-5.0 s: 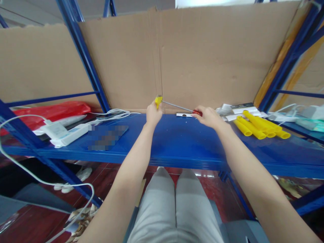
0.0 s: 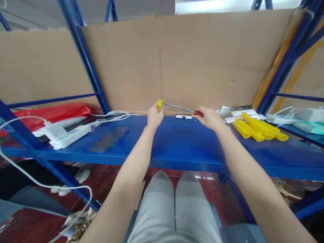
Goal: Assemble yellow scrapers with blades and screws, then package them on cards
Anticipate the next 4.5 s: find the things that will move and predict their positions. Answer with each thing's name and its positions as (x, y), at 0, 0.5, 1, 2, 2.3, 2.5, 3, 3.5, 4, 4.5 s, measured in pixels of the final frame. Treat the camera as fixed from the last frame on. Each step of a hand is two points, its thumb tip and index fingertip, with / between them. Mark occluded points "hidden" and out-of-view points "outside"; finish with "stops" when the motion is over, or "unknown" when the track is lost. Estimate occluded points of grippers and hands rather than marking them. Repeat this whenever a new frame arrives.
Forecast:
yellow T-shaped scraper: (159, 105) (161, 106) (167, 111) (168, 130) stops
red-handled screwdriver: (191, 111) (191, 113) (195, 115) (196, 127) stops
left hand: (161, 106)/(163, 105) (162, 107)/(163, 103) (166, 114)/(168, 107) (176, 131)/(177, 122) (176, 131)/(177, 123) (175, 131)/(177, 123) (176, 129)/(180, 125) stops
right hand: (194, 115)/(195, 114) (194, 117)/(195, 116) (197, 118)/(198, 117) (196, 129)/(196, 128) (190, 126)/(190, 126) (187, 124)/(186, 125) (186, 124)/(185, 126) (182, 123)/(183, 125) (181, 126)/(180, 128) (190, 127)/(182, 130)

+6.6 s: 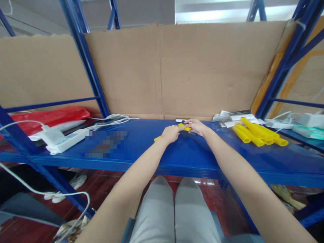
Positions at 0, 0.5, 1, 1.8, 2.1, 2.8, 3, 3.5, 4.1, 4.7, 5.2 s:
yellow T-shaped scraper: (175, 131) (170, 123) (172, 135) (174, 137) (175, 138) (177, 141) (177, 141) (176, 140) stops
left hand: (178, 133)/(184, 128) (176, 119)/(175, 107) (178, 125)/(173, 118) (181, 129)/(179, 122) (182, 132)/(181, 125) (186, 136)/(188, 133) (185, 136)/(188, 133) (184, 134)/(186, 132) (181, 134)/(184, 131) stops
right hand: (184, 127)/(183, 122) (195, 118)/(195, 117) (203, 119)/(201, 116) (195, 126)/(193, 127) unknown

